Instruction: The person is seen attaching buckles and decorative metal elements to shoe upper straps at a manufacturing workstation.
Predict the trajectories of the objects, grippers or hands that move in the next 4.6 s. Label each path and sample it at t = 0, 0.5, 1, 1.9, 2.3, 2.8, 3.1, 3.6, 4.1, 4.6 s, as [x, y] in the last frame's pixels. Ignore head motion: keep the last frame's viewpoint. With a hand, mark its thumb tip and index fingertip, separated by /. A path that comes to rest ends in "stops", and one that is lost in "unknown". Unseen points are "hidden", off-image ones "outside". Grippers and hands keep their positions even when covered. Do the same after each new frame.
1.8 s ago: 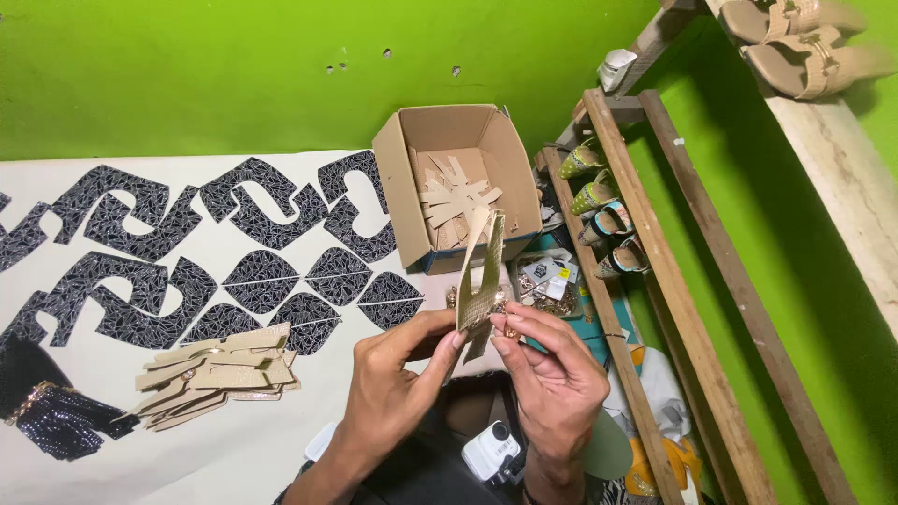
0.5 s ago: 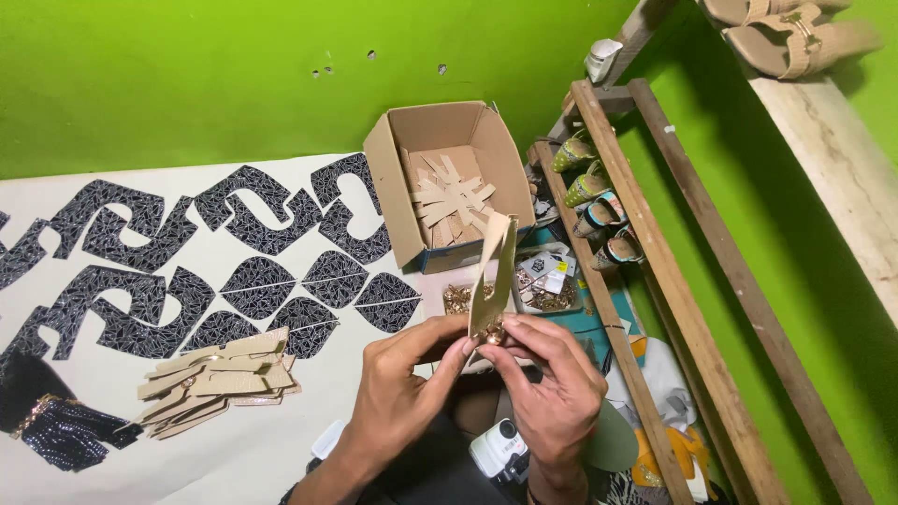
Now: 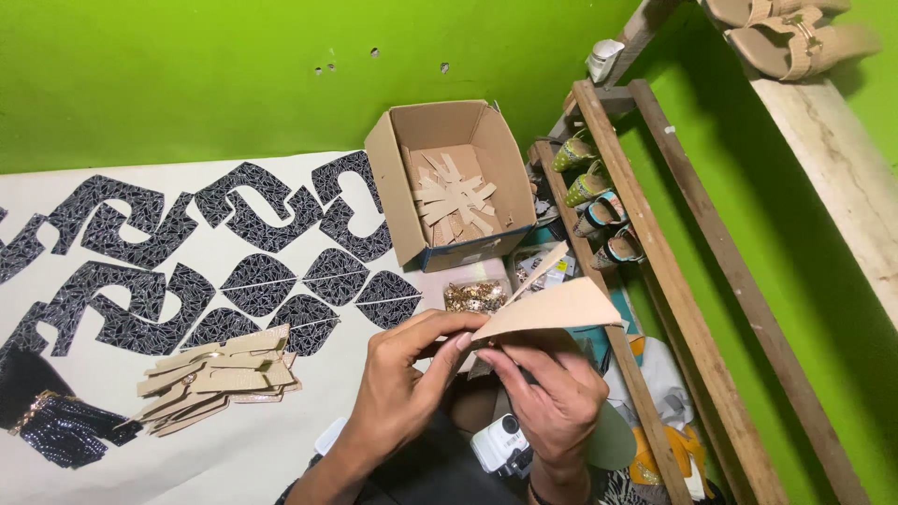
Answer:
beige H-shaped sandal strap: [484, 334] [480, 330] [475, 318] [487, 334] [496, 345] [492, 337] [501, 340] [503, 353] [507, 382] [510, 391]
gold metal buckle: [494, 332] [489, 333] [484, 333] hidden hidden hidden [506, 351] hidden hidden hidden
left hand: [463, 341]/[478, 318] [468, 337]/[475, 316] [462, 329]/[468, 313] [465, 341]/[481, 324] [478, 356]/[487, 333] [476, 342]/[481, 329] [487, 347]/[485, 330] [492, 367]/[490, 340] [492, 388]/[502, 369] [496, 395]/[505, 383]
right hand: [489, 354]/[509, 340] [493, 344]/[498, 325] [477, 344]/[496, 324] [500, 346]/[527, 304] [513, 369]/[557, 339] [504, 360]/[515, 328] [514, 365]/[513, 328] [518, 366]/[521, 346] [503, 391]/[522, 363] [508, 390]/[526, 370]

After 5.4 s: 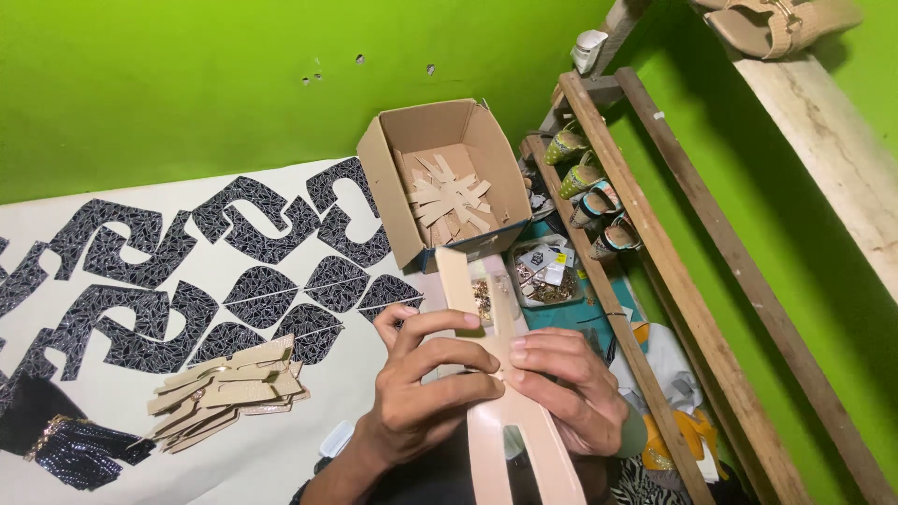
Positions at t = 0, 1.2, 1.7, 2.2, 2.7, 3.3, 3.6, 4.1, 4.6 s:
beige H-shaped sandal strap: [497, 376] [463, 316] [475, 322] [484, 311] [473, 318] [327, 400] [246, 421] [223, 420] [224, 409]
gold metal buckle: hidden hidden hidden [489, 308] [481, 322] [312, 403] [225, 424] [201, 420] [204, 419]
left hand: [495, 390]/[494, 385] [465, 336]/[458, 305] [468, 332]/[466, 313] [468, 318]/[486, 304] [431, 309]/[388, 262] [254, 423]/[247, 406] [170, 459]/[154, 455] [161, 443]/[148, 417] [234, 394]/[235, 371]
right hand: [497, 401]/[517, 368] [510, 320]/[506, 302] [477, 336]/[494, 309] [533, 338]/[545, 274] [492, 337]/[491, 300] [333, 387]/[322, 385] [238, 399]/[233, 402] [234, 415]/[235, 410] [346, 363]/[345, 341]

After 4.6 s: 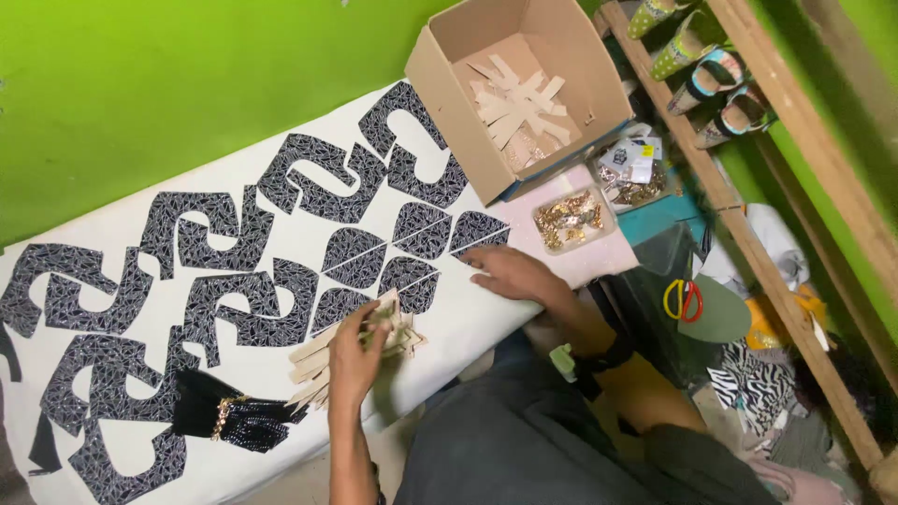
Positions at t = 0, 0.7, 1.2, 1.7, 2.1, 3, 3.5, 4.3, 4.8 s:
beige H-shaped sandal strap: hidden hidden [536, 83] [581, 143] [549, 240] [558, 186] stops
left hand: [383, 325]/[374, 303] [540, 127]/[532, 108] [538, 122]/[523, 116] [589, 148]/[574, 146] [558, 243]/[545, 234] [565, 193]/[553, 184] [565, 193]/[552, 183] [566, 200]/[552, 190] [569, 202]/[554, 190]
right hand: [474, 280]/[464, 258] [531, 125]/[517, 109] [535, 82]/[533, 77] [662, 101]/[662, 74] [590, 216]/[585, 207] [581, 219]/[570, 206] [583, 220]/[575, 216] [576, 220]/[574, 217] [586, 213]/[573, 212]

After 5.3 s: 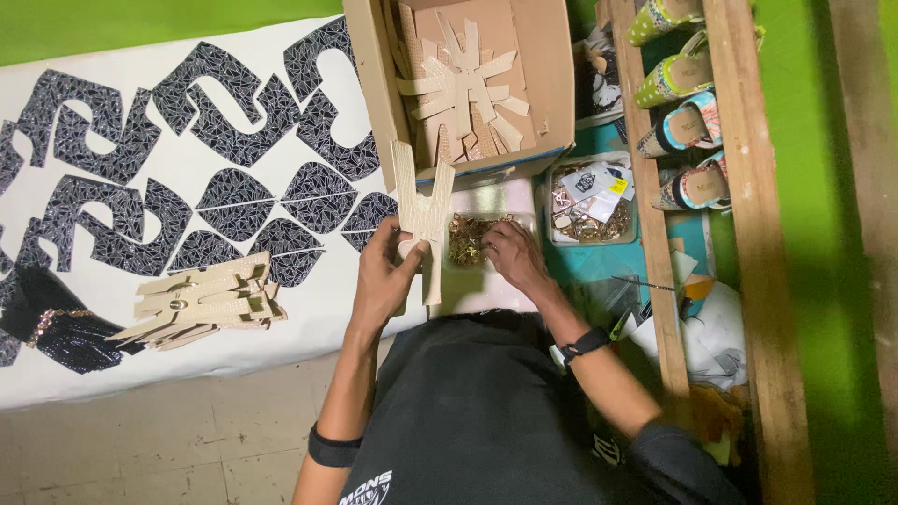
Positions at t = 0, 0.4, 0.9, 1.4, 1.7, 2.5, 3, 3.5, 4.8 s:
beige H-shaped sandal strap: [422, 227] [429, 227] [489, 255] [513, 307] [513, 333] [514, 340] [520, 293] [519, 291] [529, 300]
gold metal buckle: hidden [496, 247] [528, 287] [553, 340] [549, 351] [558, 353] [552, 321] [551, 308] [544, 327]
left hand: [424, 244]/[418, 224] [430, 243]/[415, 209] [500, 289]/[509, 267] [529, 345]/[532, 331] [534, 356]/[531, 352] [547, 362]/[545, 359] [536, 325]/[528, 321] [535, 322]/[525, 322] [526, 312]/[515, 264]
right hand: [487, 252]/[487, 243] [491, 249]/[493, 231] [540, 303]/[541, 271] [560, 361]/[585, 343] [559, 351]/[567, 332] [568, 366]/[582, 338] [557, 343]/[570, 311] [558, 335]/[569, 323] [554, 335]/[581, 311]

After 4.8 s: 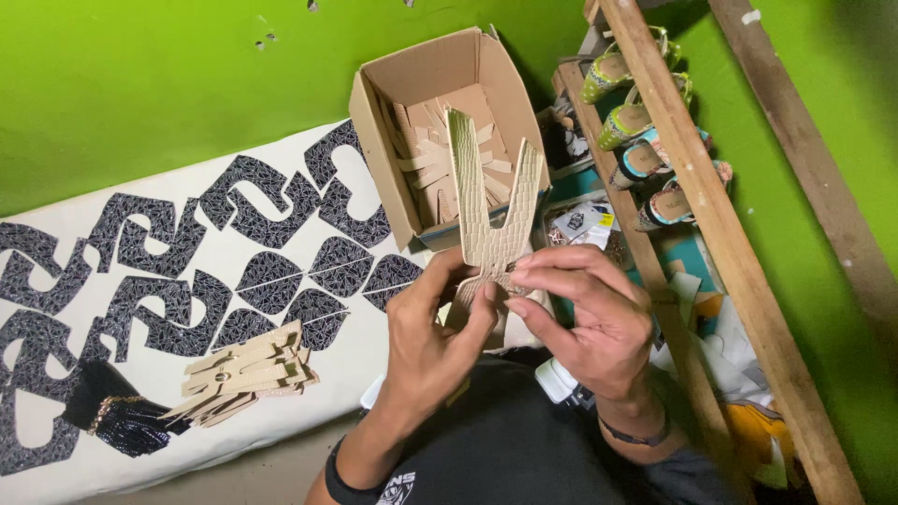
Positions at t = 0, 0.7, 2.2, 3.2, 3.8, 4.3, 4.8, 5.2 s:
beige H-shaped sandal strap: [490, 275] [498, 281] [506, 294] [503, 292] [505, 297] [508, 299] [511, 304] [509, 294]
gold metal buckle: [502, 292] [504, 295] hidden [513, 295] [512, 297] [512, 310] [513, 303] [513, 298]
left hand: [490, 287]/[478, 252] [490, 294]/[487, 257] [497, 322]/[500, 272] [487, 322]/[498, 269] [493, 313]/[490, 276] [488, 321]/[505, 276] [489, 321]/[506, 285] [490, 308]/[493, 283]
right hand: [514, 302]/[524, 271] [508, 292]/[525, 264] [517, 300]/[533, 287] [510, 302]/[528, 283] [514, 302]/[530, 288] [524, 301]/[528, 300] [543, 300]/[559, 283] [516, 310]/[541, 290]

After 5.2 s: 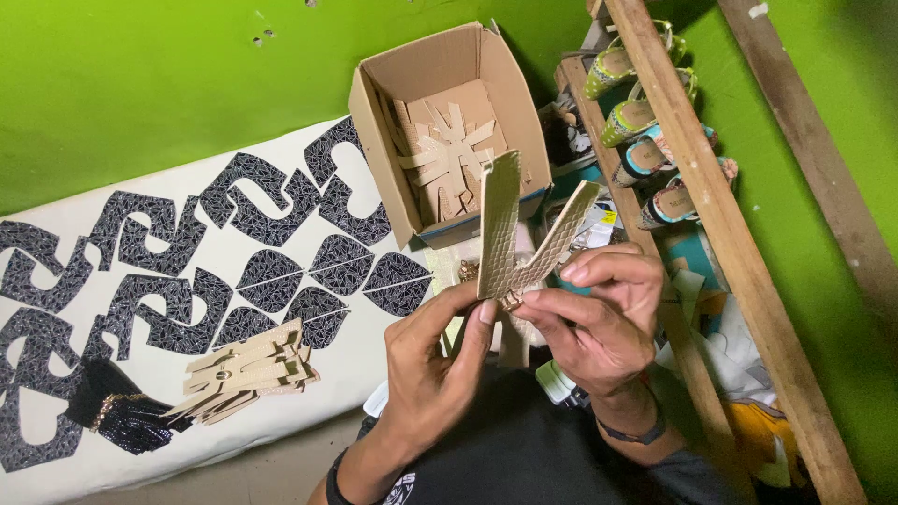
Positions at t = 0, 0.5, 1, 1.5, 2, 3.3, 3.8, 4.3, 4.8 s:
beige H-shaped sandal strap: [507, 295] [505, 296] [513, 296] [499, 276] [502, 295] [454, 311] [358, 331] [237, 410] [174, 380]
gold metal buckle: [511, 299] [509, 302] hidden hidden hidden hidden [361, 335] [237, 410] [175, 379]
left hand: [487, 308]/[490, 283] [490, 308]/[501, 281] [512, 337]/[502, 291] [465, 289]/[474, 268] [486, 309]/[484, 286] [424, 332]/[426, 317] [296, 360]/[283, 339] [186, 420]/[182, 406] [129, 398]/[121, 391]
right hand: [514, 310]/[539, 290] [519, 304]/[529, 286] [527, 311]/[535, 285] [523, 292]/[520, 279] [503, 310]/[521, 284] [506, 316]/[527, 291] [407, 324]/[397, 303] [264, 409]/[248, 385] [209, 352]/[208, 349]

